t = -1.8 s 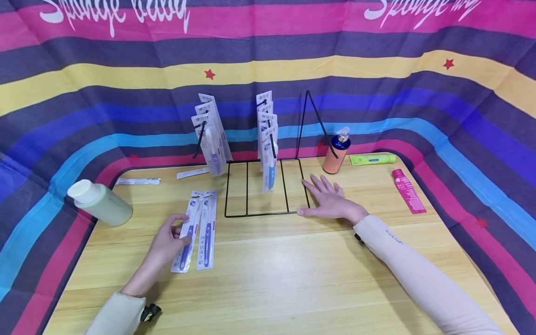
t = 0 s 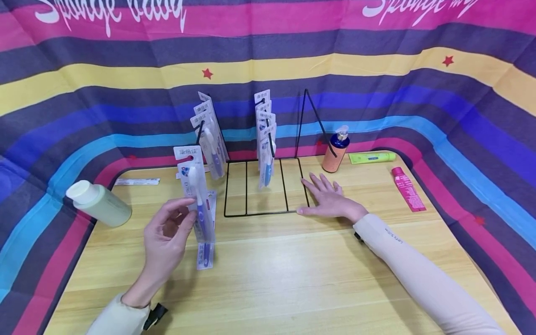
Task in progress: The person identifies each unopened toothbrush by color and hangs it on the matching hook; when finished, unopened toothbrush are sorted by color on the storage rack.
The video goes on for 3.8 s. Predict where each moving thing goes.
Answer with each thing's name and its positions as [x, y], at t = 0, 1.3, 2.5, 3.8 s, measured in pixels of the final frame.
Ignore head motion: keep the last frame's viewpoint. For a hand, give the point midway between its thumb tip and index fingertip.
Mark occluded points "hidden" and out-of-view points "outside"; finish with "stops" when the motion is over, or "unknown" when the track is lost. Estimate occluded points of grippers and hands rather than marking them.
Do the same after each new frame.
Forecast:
purple toothbrush in white blister pack: [197, 195] [207, 159] stops
purple toothbrush in white blister pack: [209, 233] [209, 233] [194, 230] [194, 197]
left hand: [188, 211] [194, 184] [192, 227] [185, 215]

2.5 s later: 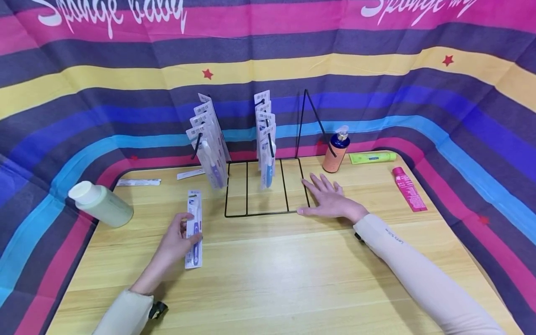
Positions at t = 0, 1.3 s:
purple toothbrush in white blister pack: [194, 230] [194, 197]
left hand: [193, 228] [186, 215]

